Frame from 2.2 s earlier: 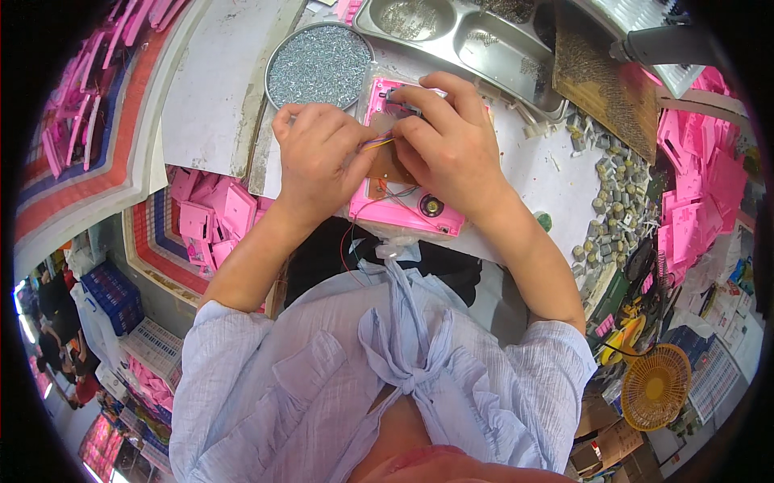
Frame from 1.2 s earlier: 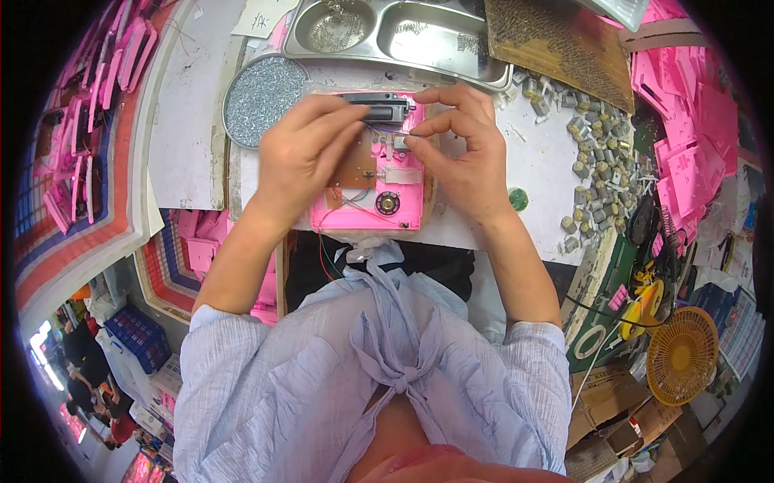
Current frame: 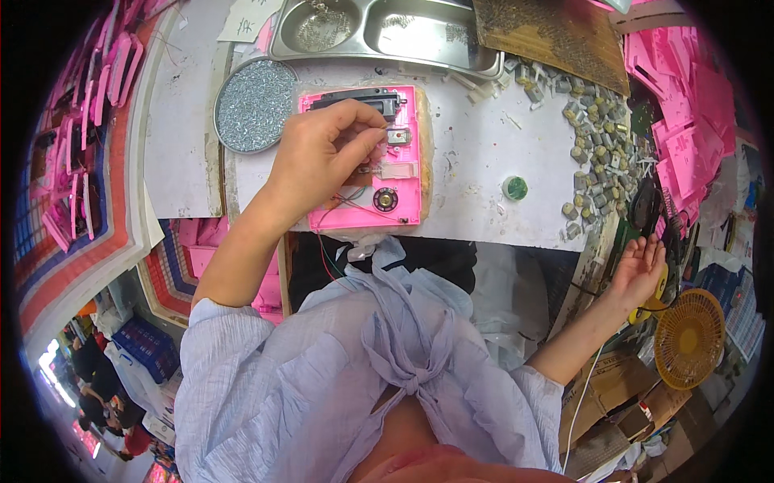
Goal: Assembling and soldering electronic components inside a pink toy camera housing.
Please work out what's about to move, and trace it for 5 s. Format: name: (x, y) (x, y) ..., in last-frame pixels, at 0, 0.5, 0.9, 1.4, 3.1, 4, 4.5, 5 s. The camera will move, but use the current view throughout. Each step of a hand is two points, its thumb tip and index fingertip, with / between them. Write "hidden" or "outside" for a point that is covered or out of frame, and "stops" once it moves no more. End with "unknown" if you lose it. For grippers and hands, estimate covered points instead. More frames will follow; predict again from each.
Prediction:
black soldering iron: hidden (675, 288) (516, 215) (488, 205) (499, 208) (481, 199) (487, 202) (500, 203)
left hand: (377, 134)/(378, 127) (387, 148)/(387, 140) (389, 148)/(389, 139) (388, 149)/(386, 142) (393, 145)/(389, 138) stops
right hand: (662, 248)/(658, 238) (677, 292)/(681, 286) (498, 211)/(516, 187) (461, 199)/(476, 178) (471, 204)/(489, 182) (451, 196)/(469, 172) (460, 192)/(477, 173) (472, 196)/(489, 175)

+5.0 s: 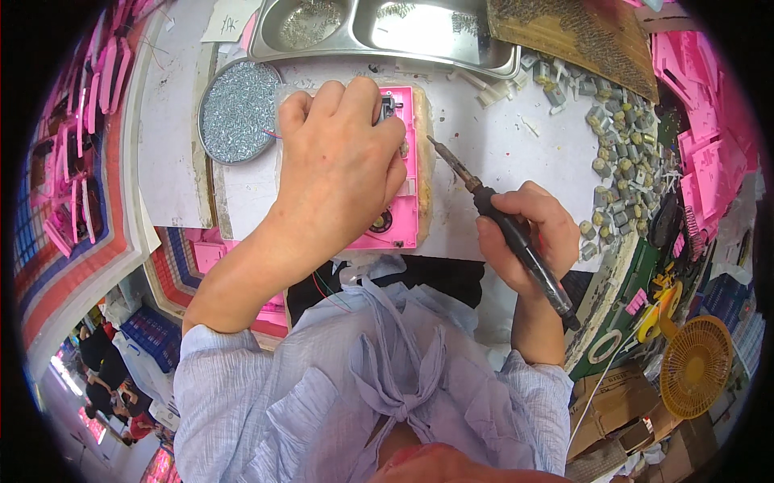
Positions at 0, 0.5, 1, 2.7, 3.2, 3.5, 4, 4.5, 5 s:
black soldering iron: (508, 229) (512, 217) (484, 202) (448, 207) (435, 210) (438, 211) (441, 205) stops
left hand: (392, 155)/(384, 146) (290, 165)/(283, 133) (361, 151)/(357, 143) (343, 145)/(330, 142) stops
right hand: (477, 218)/(498, 197) (483, 208)/(509, 188) (442, 196)/(472, 161) (425, 205)/(433, 169) (410, 201)/(415, 176) (415, 205)/(418, 179) (417, 197)/(412, 176) stops

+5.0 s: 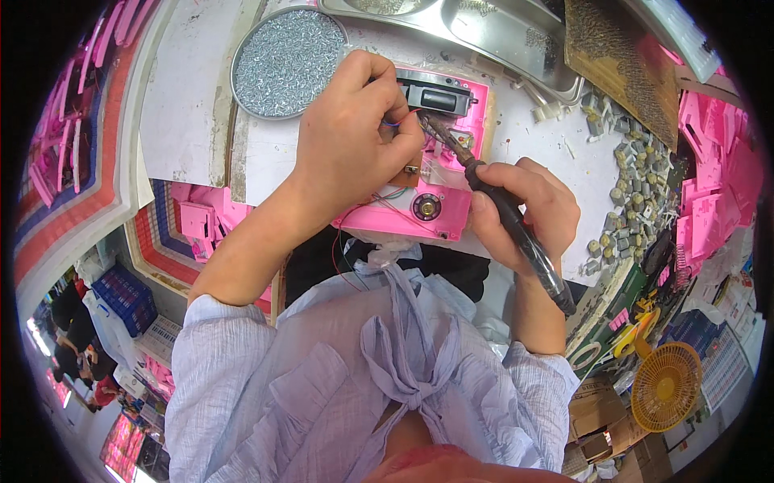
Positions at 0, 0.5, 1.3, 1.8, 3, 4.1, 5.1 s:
black soldering iron: (501, 205) (523, 223) (562, 232) (559, 240) (535, 251) (527, 255) (670, 340)
left hand: (410, 120)/(395, 117) (409, 119)/(394, 116) (436, 177)/(449, 169) (426, 173)/(431, 165) (412, 189)/(423, 177) (414, 197)/(420, 186) (389, 189)/(408, 172)
right hand: (474, 191)/(486, 170) (503, 216)/(524, 195) (542, 219)/(565, 200) (538, 232)/(560, 209) (508, 240)/(512, 218) (496, 248)/(502, 221) (680, 303)/(678, 305)

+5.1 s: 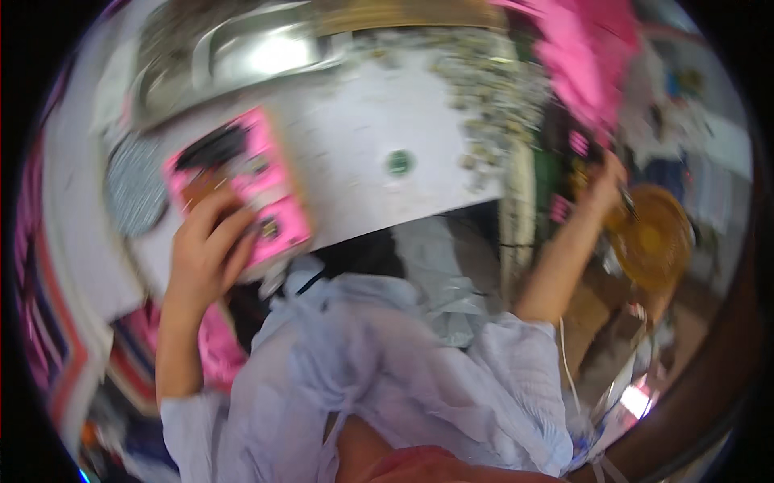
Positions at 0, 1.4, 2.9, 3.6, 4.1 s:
left hand: (246, 234)/(247, 213) (245, 192)/(243, 179) (250, 191)/(249, 174) (249, 167)/(240, 164) (255, 143)/(259, 129)
right hand: (608, 152)/(607, 156) (271, 163)/(289, 152) (284, 154)/(299, 156) (285, 232)/(282, 213) (283, 234)/(284, 226)

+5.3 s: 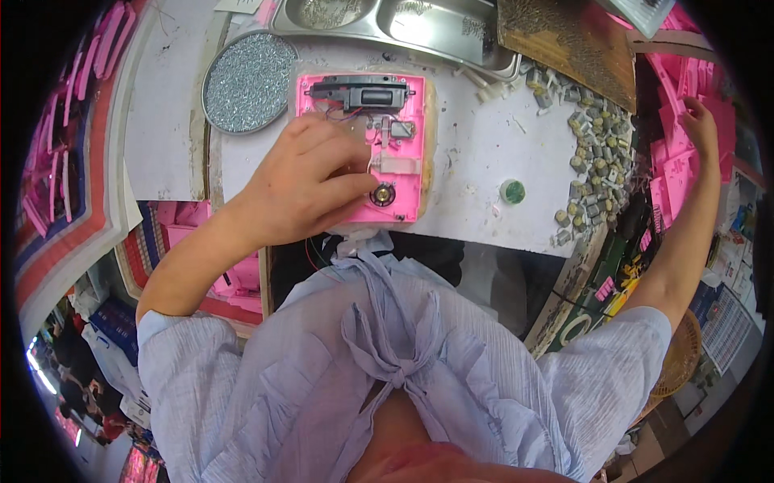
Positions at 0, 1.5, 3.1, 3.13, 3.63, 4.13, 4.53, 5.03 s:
left hand: (353, 192)/(370, 179) (346, 163)/(314, 86) (274, 94)/(262, 98) (285, 96)/(272, 100) (321, 105)/(306, 98) (258, 97)/(245, 80) (250, 90)/(241, 90) (245, 105)/(232, 107)
right hand: (684, 112)/(681, 95) (418, 194)/(444, 139) (261, 41)/(272, 40) (264, 39)/(276, 37) (423, 70)/(421, 62) (433, 80)/(420, 69) (282, 41)/(292, 37) (250, 59)/(258, 57)

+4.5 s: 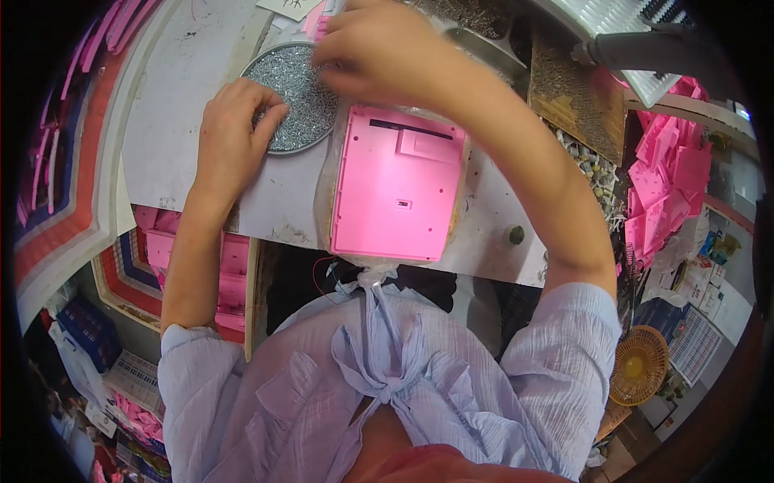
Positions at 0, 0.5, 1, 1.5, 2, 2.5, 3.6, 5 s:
grey electric screwdriver: (647, 52) (647, 52) (647, 52) (647, 52) (647, 52) hidden hidden (614, 270)
left hand: (280, 106)/(271, 105) (275, 123)/(261, 121) (323, 142)/(311, 147) (355, 145)/(338, 141) (285, 115)/(269, 109) (280, 100)/(267, 102) (294, 187)/(288, 180) (298, 108)/(291, 99)
right hand: (335, 66)/(343, 63) (287, 73)/(293, 72) (306, 47)/(307, 44) (451, 185)/(463, 185) (441, 201)/(461, 199) (442, 223)/(454, 223) (438, 244)/(437, 225) (593, 302)/(606, 247)

